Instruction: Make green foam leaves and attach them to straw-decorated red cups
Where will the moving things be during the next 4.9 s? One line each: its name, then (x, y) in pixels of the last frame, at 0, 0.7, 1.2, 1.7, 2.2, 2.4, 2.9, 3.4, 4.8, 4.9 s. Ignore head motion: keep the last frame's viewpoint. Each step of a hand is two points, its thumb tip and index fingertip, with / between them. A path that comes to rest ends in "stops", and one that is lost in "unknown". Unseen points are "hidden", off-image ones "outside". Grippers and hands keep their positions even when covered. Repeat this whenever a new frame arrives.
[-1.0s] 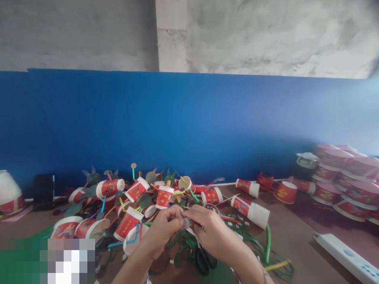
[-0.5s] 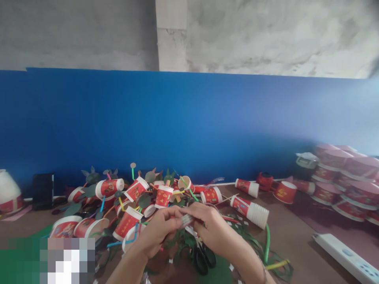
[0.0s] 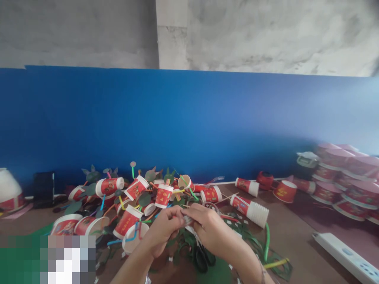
small clear tape roll: (188, 220) (184, 218) (182, 217) (182, 213) (183, 214) (184, 215) (182, 216) (180, 215) (174, 231) (174, 231)
left hand: (187, 220)/(179, 223) (180, 212)/(178, 221) (181, 213)/(186, 207) (175, 211)/(184, 201) (175, 213)/(185, 200) (175, 214)/(186, 203) (175, 213)/(183, 205) (174, 212)/(182, 203) (160, 200)/(160, 206) (155, 206)/(154, 212)
right hand: (196, 222)/(181, 221) (188, 220)/(182, 220) (184, 215)/(184, 229) (187, 213)/(186, 223) (186, 214)/(191, 225) (189, 218)/(190, 225) (190, 221)/(184, 224) (187, 223)/(179, 222) (175, 241)/(173, 233) (177, 235)/(175, 227)

